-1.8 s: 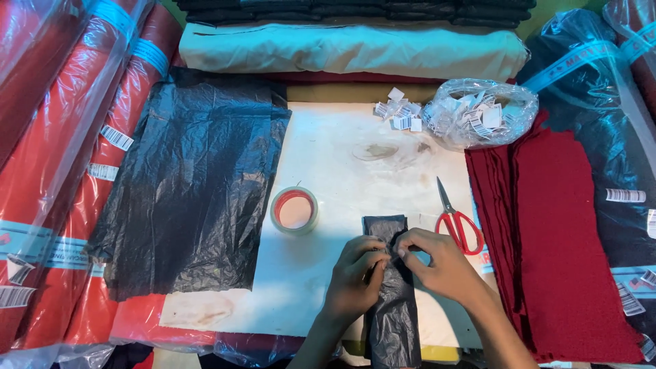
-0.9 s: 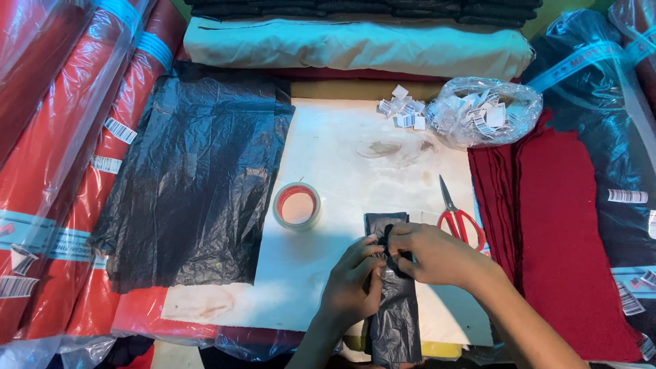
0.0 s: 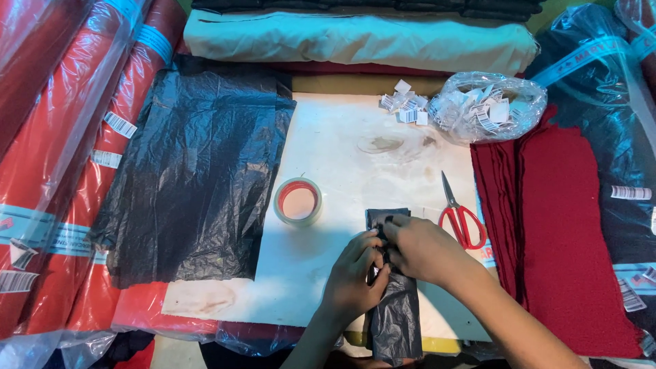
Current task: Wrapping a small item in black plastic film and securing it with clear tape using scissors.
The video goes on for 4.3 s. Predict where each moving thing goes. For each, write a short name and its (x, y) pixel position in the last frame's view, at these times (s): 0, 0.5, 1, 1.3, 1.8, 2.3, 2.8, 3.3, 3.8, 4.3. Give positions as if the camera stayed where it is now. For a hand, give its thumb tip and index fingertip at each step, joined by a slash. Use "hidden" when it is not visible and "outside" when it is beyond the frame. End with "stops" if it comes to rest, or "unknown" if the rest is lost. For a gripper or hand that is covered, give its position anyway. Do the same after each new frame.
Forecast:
black plastic-wrapped package: (394, 287) (394, 286) (394, 289) (391, 287) (393, 285) (393, 285) (393, 285) (393, 284) (415, 278) (447, 251)
roll of clear tape: (298, 202) (298, 202) (298, 202) (298, 202) (298, 202) (302, 206) (314, 214) stops
left hand: (390, 267)/(378, 267) (389, 265)/(385, 257) (380, 260)/(379, 257) (369, 256)/(373, 250) (314, 225)/(305, 209) (317, 236)/(316, 222) (324, 260)/(335, 243) (366, 308)/(370, 297) (389, 247)/(413, 238) (415, 252)/(416, 242)
right hand: (396, 252)/(394, 245) (398, 258)/(392, 248) (392, 269)/(390, 245) (400, 271)/(400, 251) (423, 268)/(421, 256) (425, 270)/(422, 255) (419, 281)/(415, 264) (412, 305)/(417, 305) (441, 296)/(439, 277) (520, 262)/(531, 244)

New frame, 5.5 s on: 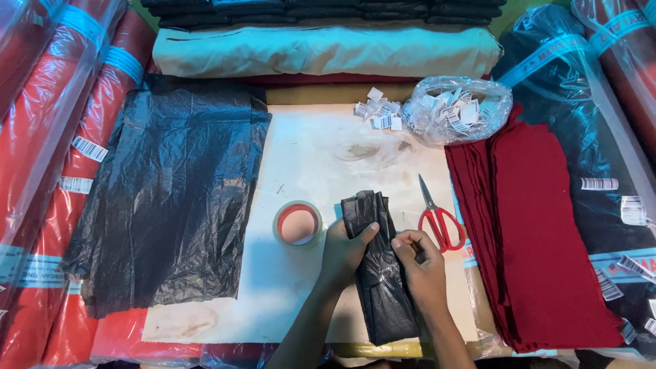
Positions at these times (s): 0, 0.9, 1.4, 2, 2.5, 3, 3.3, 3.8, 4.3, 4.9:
black plastic-wrapped package: (380, 269) (376, 284) (375, 284) (380, 276) (382, 275) (379, 275) stops
left hand: (376, 224)/(374, 224) (375, 224)/(369, 229) (384, 229)/(376, 229) (387, 218)/(384, 225) (367, 249)/(360, 250) (359, 246)/(356, 246) (361, 252)/(363, 248) (365, 251)/(362, 245) (358, 251)/(360, 238) (360, 252)/(360, 248)
right hand: (396, 242)/(395, 243) (393, 264)/(380, 257) (392, 265)/(378, 250) (393, 247)/(390, 242) (396, 245)/(396, 245) (390, 246)/(394, 250) (388, 248)/(388, 247) (382, 252)/(388, 249) (386, 250)/(382, 241) (390, 255)/(382, 241)

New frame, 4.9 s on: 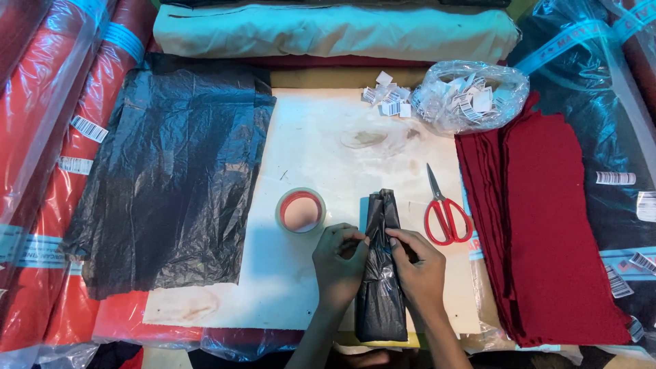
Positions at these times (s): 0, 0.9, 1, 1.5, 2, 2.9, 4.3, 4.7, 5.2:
black plastic-wrapped package: (381, 268) (376, 270) (375, 271) (376, 272) (374, 274) (373, 274) (376, 283) stops
left hand: (365, 240)/(364, 236) (363, 238)/(365, 229) (361, 239)/(363, 229) (356, 245)/(359, 231) (368, 236)/(367, 228) (369, 233)/(374, 222) (364, 238)/(371, 235) (355, 248)/(367, 239) (367, 264)/(369, 253)
right hand: (396, 243)/(387, 229) (397, 252)/(376, 229) (394, 251)/(375, 226) (393, 253)/(372, 226) (397, 252)/(380, 223) (388, 247)/(387, 235) (397, 246)/(390, 234) (394, 265)/(385, 248) (392, 273)/(384, 259)

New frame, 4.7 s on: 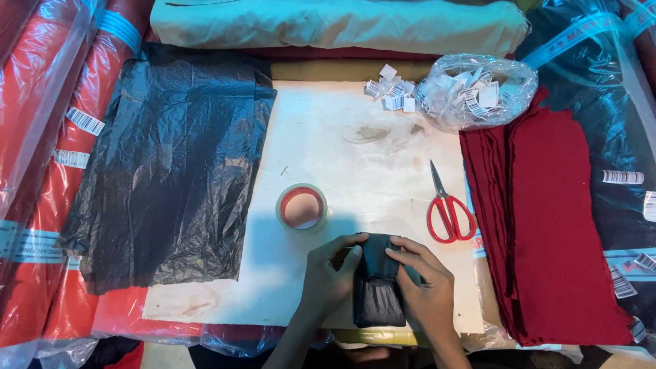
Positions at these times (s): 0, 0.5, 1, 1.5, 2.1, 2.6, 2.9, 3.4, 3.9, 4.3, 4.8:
black plastic-wrapped package: (379, 281) (380, 283) (378, 287) (378, 282) (377, 288) (376, 290) (376, 294) (382, 287) (380, 284) (379, 276) (379, 283)
red-handled scissors: (446, 205) (446, 205) (446, 205) (446, 205) (446, 205) (446, 205) (446, 205) (446, 205) (446, 205) (435, 209) (409, 256)
left hand: (357, 248)/(369, 238) (369, 265)/(371, 253) (363, 269)/(370, 255) (374, 302)/(368, 254) (371, 302)/(375, 267) (369, 303)/(375, 282) (380, 336)/(379, 284) (373, 321)/(376, 278) (372, 317)/(374, 283) (372, 304)/(377, 270) (369, 304)/(367, 278)
right hand: (397, 265)/(387, 248) (394, 274)/(386, 259) (390, 285)/(376, 267) (391, 290)/(374, 272) (388, 301)/(381, 275) (391, 283)/(395, 248) (390, 286)/(394, 246) (399, 276)/(400, 250) (402, 281)/(398, 269) (433, 249)/(440, 220) (446, 290)/(442, 255)

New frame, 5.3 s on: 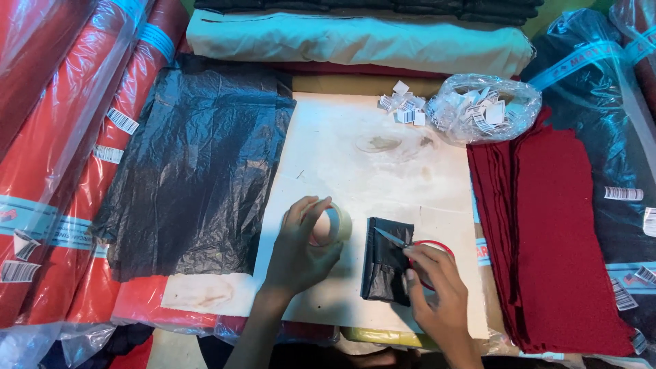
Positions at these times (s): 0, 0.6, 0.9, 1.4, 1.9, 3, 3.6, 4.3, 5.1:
roll of clear tape: (328, 225) (327, 256) (325, 256) stops
red-handled scissors: (412, 251) (411, 256) (411, 256) (411, 256) (411, 256) (415, 253) (430, 241) (379, 250) (378, 246)
left hand: (338, 246)/(331, 203) (341, 275)/(334, 230) (340, 262)/(328, 227) (340, 260)/(328, 232) (336, 268)/(320, 242) (339, 262)/(332, 227) (338, 262)/(331, 225) (337, 269)/(333, 228) (338, 266)/(334, 222)
right hand: (412, 271)/(406, 253) (349, 255)/(346, 251) (356, 263)/(351, 270) (339, 240)/(343, 240) (342, 238)/(337, 218) (431, 285)/(425, 242) (430, 271)/(436, 230) (387, 271)/(373, 237) (380, 274)/(375, 238)

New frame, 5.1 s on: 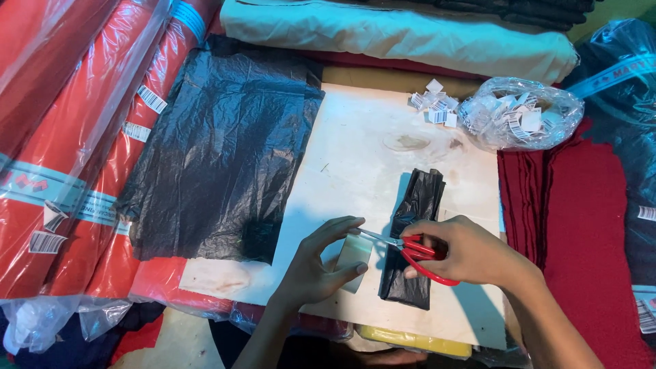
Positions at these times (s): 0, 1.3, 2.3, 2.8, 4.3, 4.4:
black plastic-wrapped package: (411, 240) (432, 228) (433, 238) (431, 236) (441, 258) (443, 258)
roll of clear tape: (352, 260) (328, 197) stops
red-handled scissors: (410, 250) (500, 254) stops
left hand: (366, 266)/(364, 222) (395, 198)/(404, 178) (415, 204)/(416, 177) (405, 201)/(408, 175) (397, 236)/(399, 212) (400, 235)/(399, 212)
right hand: (407, 278)/(402, 240) (445, 222)/(438, 214) (427, 216)/(431, 209) (420, 210)/(430, 209) (422, 252)/(416, 230) (419, 257)/(414, 236)

